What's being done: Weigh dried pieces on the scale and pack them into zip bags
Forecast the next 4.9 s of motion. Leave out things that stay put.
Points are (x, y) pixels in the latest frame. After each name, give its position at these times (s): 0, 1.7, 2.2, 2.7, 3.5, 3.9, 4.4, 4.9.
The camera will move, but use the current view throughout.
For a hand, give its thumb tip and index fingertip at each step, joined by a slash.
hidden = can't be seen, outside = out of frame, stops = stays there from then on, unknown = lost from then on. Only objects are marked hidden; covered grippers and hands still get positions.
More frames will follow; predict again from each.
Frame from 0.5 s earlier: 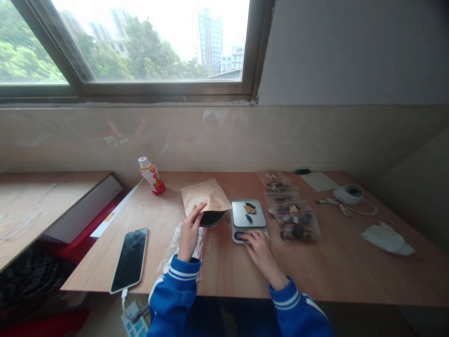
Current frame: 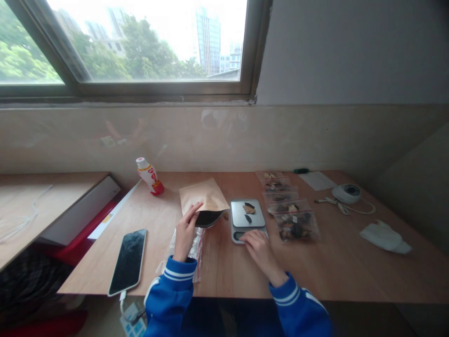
filled clear zip bag of dried pieces: (295, 226) (295, 226) (295, 226) (295, 226) (295, 226) (306, 230) (309, 230) (307, 233)
left hand: (198, 212)/(202, 203) (198, 210)/(203, 201) (204, 225)/(209, 214) (201, 219)/(205, 209) (199, 211)/(202, 202) stops
right hand: (247, 236)/(239, 239) (231, 223)/(220, 220) (189, 224)/(188, 215) unknown

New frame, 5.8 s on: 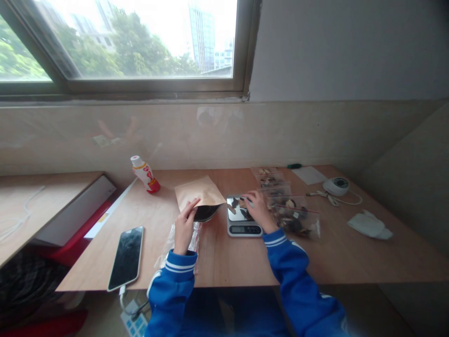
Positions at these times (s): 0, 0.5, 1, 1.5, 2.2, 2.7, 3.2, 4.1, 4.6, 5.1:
left hand: (196, 208)/(200, 199) (198, 209)/(201, 199) (201, 221)/(205, 211) (199, 219)/(202, 209) (197, 214)/(201, 205) (202, 222)/(207, 211) (201, 219)/(205, 209) (200, 214)/(204, 204) (191, 224)/(191, 214) (194, 236)/(197, 234)
right hand: (246, 200)/(242, 196) (234, 217)/(224, 214) unknown

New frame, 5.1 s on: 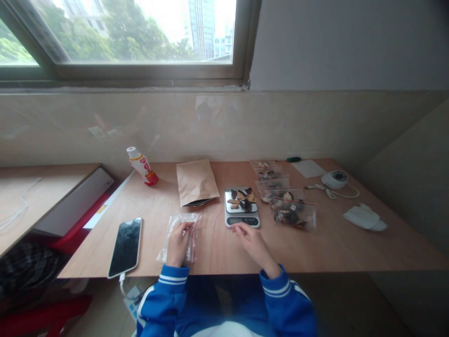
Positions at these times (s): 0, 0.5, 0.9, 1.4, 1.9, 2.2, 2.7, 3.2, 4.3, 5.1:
left hand: (191, 227)/(194, 225) (193, 206)/(193, 193) (186, 188)/(190, 180) (191, 200)/(194, 190) (190, 200)/(193, 192) (192, 199)/(195, 191) (194, 201)/(198, 195) (193, 234)/(194, 226) (191, 200)/(195, 195) (190, 202)/(191, 194)
right hand: (237, 228)/(230, 229) (219, 238)/(211, 239) (198, 208)/(190, 200) unknown

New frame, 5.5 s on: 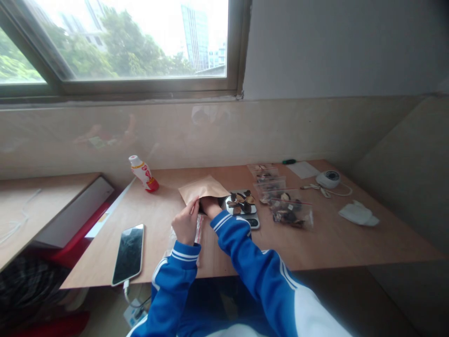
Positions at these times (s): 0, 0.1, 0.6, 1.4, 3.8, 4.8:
left hand: (196, 203)/(194, 196) (195, 202)/(194, 195) (200, 198)/(199, 194) (192, 218)/(193, 210) (197, 216)/(197, 208) (191, 206)/(192, 199)
right hand: (197, 195)/(195, 195) (200, 198)/(198, 199) (256, 204)/(256, 205) (264, 217)/(259, 216) (196, 210)/(193, 208) (231, 210)/(228, 209)

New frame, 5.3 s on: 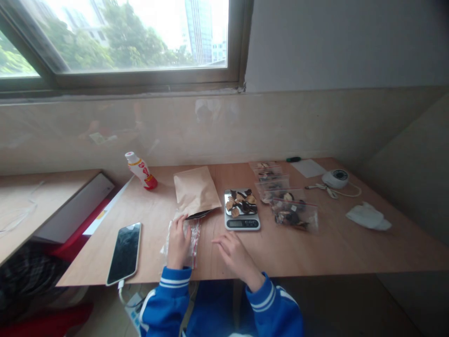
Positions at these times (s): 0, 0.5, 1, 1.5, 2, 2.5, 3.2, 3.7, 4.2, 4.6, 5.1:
clear zip bag with red seal: (183, 242) (183, 242) (187, 239) (206, 215) (220, 222) (223, 218) (218, 224) (209, 218) (217, 221) (222, 222) (216, 220)
bunch of dark and tan dried pieces: (241, 202) (241, 202) (241, 202) (241, 202) (241, 202) (241, 202) (241, 202) (240, 202) (244, 199) (231, 201) (234, 200)
left hand: (190, 225)/(190, 215) (196, 233)/(196, 233) (198, 234)/(200, 229) (204, 218)/(205, 210) (217, 221)/(221, 207) (223, 228)/(221, 209) (207, 217)/(207, 222) (198, 215)/(196, 220) (206, 218)/(205, 220) (211, 218)/(210, 219) (203, 219)/(203, 221)
right hand: (220, 245)/(211, 245) (209, 261)/(200, 262) (221, 237)/(218, 230) (238, 212)/(235, 218) (223, 221)/(223, 222) (226, 222)/(224, 223) (250, 209)/(248, 204) (245, 202)/(250, 196) (250, 194)/(250, 193) (226, 210)/(222, 196) (234, 200)/(230, 191)

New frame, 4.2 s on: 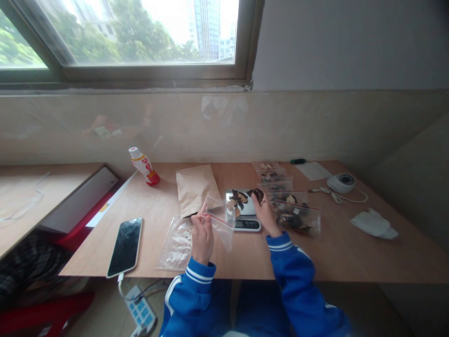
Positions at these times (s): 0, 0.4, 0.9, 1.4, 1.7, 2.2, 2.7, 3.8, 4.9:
clear zip bag with red seal: (217, 220) (223, 221) (217, 218) (216, 220) (217, 222) (223, 222) (221, 223) (223, 220) (236, 220)
bunch of dark and tan dried pieces: (246, 198) (232, 200) (236, 199) (238, 200) (239, 195) (228, 203) (219, 217) (221, 217) (237, 223)
left hand: (207, 216)/(206, 218) (211, 216)/(211, 217) (204, 217)/(203, 219) (202, 220)/(201, 222) (204, 219)/(203, 221) (211, 217)/(211, 217) (207, 219)/(208, 220) (210, 218)/(209, 216) (215, 209)/(221, 211)
right hand: (252, 193)/(252, 193) (227, 209)/(224, 195) (236, 199)/(232, 190) (232, 205)/(233, 197) (234, 197)/(235, 191) (228, 209)/(221, 200) (236, 197)/(229, 183) (222, 211)/(219, 191) (256, 206)/(251, 205)

